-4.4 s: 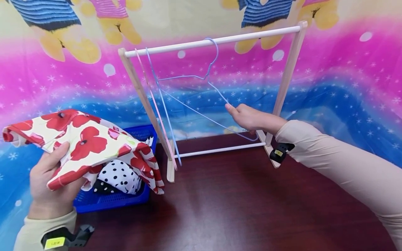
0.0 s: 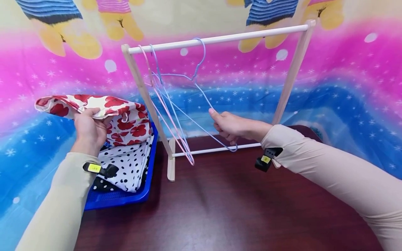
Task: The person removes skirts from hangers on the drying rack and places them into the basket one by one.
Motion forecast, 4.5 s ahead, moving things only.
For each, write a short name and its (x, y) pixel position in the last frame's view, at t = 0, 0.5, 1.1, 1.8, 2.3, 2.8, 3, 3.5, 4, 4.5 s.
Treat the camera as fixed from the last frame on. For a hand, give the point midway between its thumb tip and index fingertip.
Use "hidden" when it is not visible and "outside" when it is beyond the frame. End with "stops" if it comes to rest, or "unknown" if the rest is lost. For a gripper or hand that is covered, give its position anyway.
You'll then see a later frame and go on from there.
red floral skirt: (108, 115) (100, 129) (99, 158) (108, 165) (109, 160) (110, 152) (112, 148) (112, 138) (115, 138) (116, 137)
light blue wire hanger: (193, 102) (191, 102) (191, 102) (189, 103) (187, 104) (185, 105) (185, 105) (184, 105) (181, 107) (176, 107)
left hand: (86, 103) (71, 118) (72, 150) (90, 166) (90, 157) (91, 146) (92, 141) (97, 126) (101, 123) (106, 122)
right hand: (218, 119) (216, 120) (216, 119) (214, 120) (211, 121) (209, 121) (209, 121) (208, 121) (200, 124) (194, 125)

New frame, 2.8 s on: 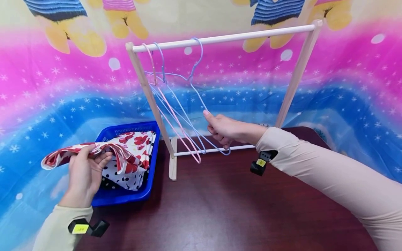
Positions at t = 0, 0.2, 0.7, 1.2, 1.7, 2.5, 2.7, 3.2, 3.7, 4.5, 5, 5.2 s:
red floral skirt: (113, 150) (115, 146) (115, 136) (117, 136) (119, 135) (119, 137) (120, 139) (120, 143) (121, 146) (120, 147) (122, 150) (121, 150)
light blue wire hanger: (188, 104) (189, 104) (188, 104) (184, 106) (179, 106) (175, 106) (175, 107) (175, 107) (174, 107) stops
left hand: (94, 143) (95, 138) (101, 124) (104, 121) (109, 119) (114, 123) (116, 127) (117, 133) (116, 128) (135, 137) (141, 150) (141, 154)
right hand: (213, 121) (212, 121) (211, 121) (203, 124) (197, 124) (193, 125) (192, 125) (191, 126) (189, 126) (186, 127) stops

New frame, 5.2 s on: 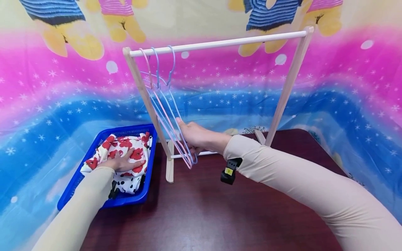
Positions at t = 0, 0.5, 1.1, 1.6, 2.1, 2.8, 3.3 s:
right hand: (180, 131) (177, 134) stops

